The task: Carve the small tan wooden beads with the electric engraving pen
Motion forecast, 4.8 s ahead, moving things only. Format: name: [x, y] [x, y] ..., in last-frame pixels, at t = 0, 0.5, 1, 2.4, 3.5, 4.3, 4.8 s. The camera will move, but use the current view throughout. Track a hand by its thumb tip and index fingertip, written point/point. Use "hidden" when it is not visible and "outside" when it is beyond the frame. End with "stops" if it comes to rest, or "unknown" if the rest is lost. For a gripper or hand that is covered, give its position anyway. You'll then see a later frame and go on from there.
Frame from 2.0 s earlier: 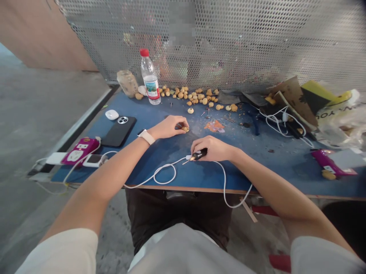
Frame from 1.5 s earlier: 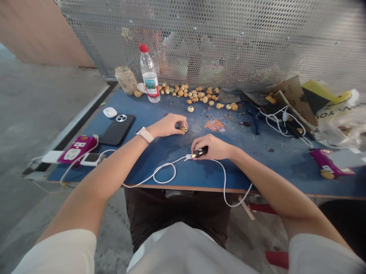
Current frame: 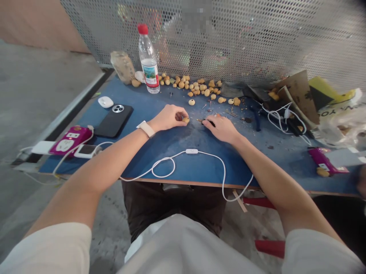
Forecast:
black electric engraving pen with white cord: [210, 123] [208, 124] [209, 125] [211, 126] [215, 120] [196, 139] [210, 119]
right hand: [201, 121]/[205, 127] [200, 122]/[202, 127] [199, 124]/[204, 130] [200, 125]/[209, 133] [203, 121]/[211, 128] [187, 150]/[198, 144] [201, 123]/[207, 122]

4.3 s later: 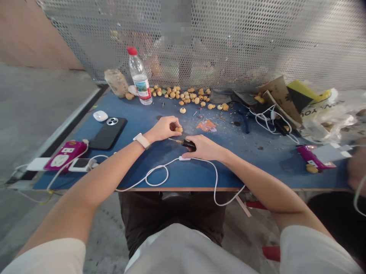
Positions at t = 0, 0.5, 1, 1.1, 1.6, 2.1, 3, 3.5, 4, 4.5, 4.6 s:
black electric engraving pen with white cord: [189, 145] [202, 125] [203, 124] [203, 123] [205, 122] [203, 123] [202, 129] stops
right hand: [180, 156]/[190, 149] [193, 129]/[199, 128] [196, 127]/[199, 125] [197, 126]/[200, 125] [198, 123]/[201, 123] [195, 127]/[198, 124] [193, 129]/[196, 134] [192, 130]/[195, 132] [193, 130]/[196, 134] [191, 132]/[195, 136] [191, 132]/[194, 137]

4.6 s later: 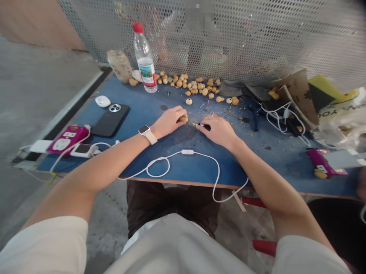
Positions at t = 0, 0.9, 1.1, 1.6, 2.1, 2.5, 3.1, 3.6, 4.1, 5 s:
black electric engraving pen with white cord: [205, 126] [210, 126] [217, 120] [240, 115] [235, 116] [230, 116] [225, 118] [199, 147] [195, 143] [207, 125]
right hand: [196, 125]/[198, 131] [208, 129]/[208, 124] [212, 123]/[216, 119] [235, 117]/[238, 115] [231, 117]/[233, 116] [227, 119]/[229, 116] [218, 121]/[224, 119] [191, 158]/[195, 154] [181, 153]/[194, 153] [199, 127]/[196, 125]

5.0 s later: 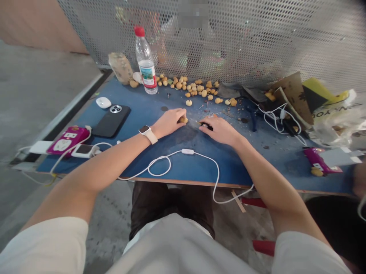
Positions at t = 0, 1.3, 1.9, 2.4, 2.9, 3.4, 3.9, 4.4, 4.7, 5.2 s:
black electric engraving pen with white cord: [206, 126] [204, 129] [203, 129] [203, 130] [202, 130] [203, 129] [209, 120] [245, 99] [231, 103] [203, 120]
right hand: [199, 127]/[196, 125] [196, 129]/[203, 136] [195, 129]/[199, 134] [195, 130]/[197, 133] [194, 130]/[196, 133] [194, 128]/[199, 135] [203, 121]/[204, 121] [235, 91]/[232, 100] [221, 99]/[223, 109] [199, 119]/[200, 121]

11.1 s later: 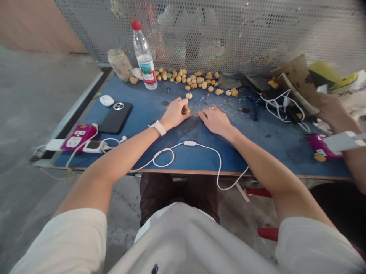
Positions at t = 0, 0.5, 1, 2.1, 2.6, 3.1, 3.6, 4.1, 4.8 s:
black electric engraving pen with white cord: [204, 114] [208, 113] [208, 112] [207, 114] [205, 115] [207, 115] [213, 110] [213, 110] [211, 114]
left hand: [188, 116]/[185, 111] [184, 105]/[185, 107] [180, 106]/[182, 107] [184, 113]/[188, 109] [191, 113]/[189, 110] [189, 114]/[190, 111] [181, 110]/[185, 113] [187, 111]/[190, 112] [190, 117]/[190, 113]
right hand: [199, 111]/[199, 117] [202, 109]/[204, 117] [202, 110]/[204, 117] [199, 112]/[201, 117] [198, 113]/[199, 118] [198, 113]/[200, 119] [205, 108]/[206, 114] [204, 110]/[205, 115] [202, 113]/[203, 118]

